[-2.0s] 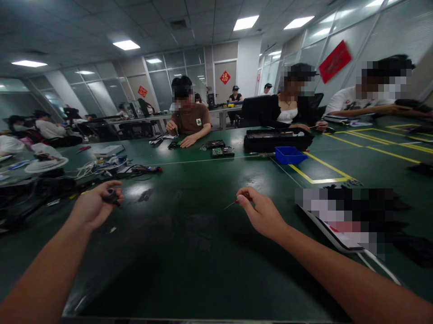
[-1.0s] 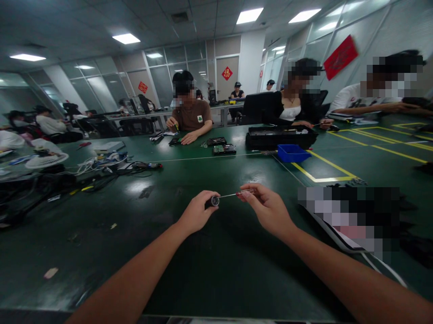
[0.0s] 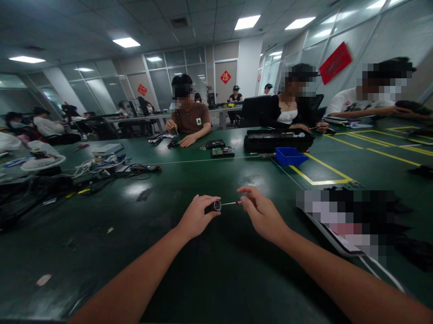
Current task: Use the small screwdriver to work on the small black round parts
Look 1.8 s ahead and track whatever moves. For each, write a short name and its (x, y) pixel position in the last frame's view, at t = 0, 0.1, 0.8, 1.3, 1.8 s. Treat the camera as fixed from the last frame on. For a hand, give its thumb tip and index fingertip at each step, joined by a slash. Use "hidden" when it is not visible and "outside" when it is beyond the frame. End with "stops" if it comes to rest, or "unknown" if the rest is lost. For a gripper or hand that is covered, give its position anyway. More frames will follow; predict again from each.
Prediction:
right hand: (241, 196)/(235, 194) (241, 198)/(235, 198) (250, 184)/(246, 191) (242, 192)/(239, 196) (244, 192)/(241, 195)

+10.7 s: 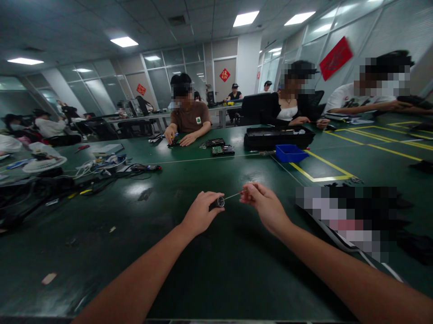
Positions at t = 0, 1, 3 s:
small red-handled screwdriver: (240, 193) (247, 186) (244, 187)
left hand: (222, 208)/(225, 196) (227, 217)/(229, 204) unknown
right hand: (247, 185)/(243, 188) (259, 181)/(254, 182) (254, 182)/(250, 183)

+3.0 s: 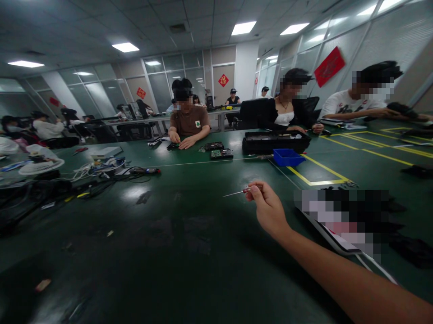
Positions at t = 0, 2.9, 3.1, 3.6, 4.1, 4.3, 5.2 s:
small red-handled screwdriver: (243, 191) (240, 200) (241, 204) (240, 196) stops
small black round part: hidden (146, 194) (187, 194) (218, 205) stops
right hand: (252, 186)/(248, 187) (244, 189)/(242, 195) (242, 190)/(243, 199) (246, 188)/(242, 191) (246, 188)/(242, 190) (246, 187)/(243, 190) (244, 191)/(240, 195)

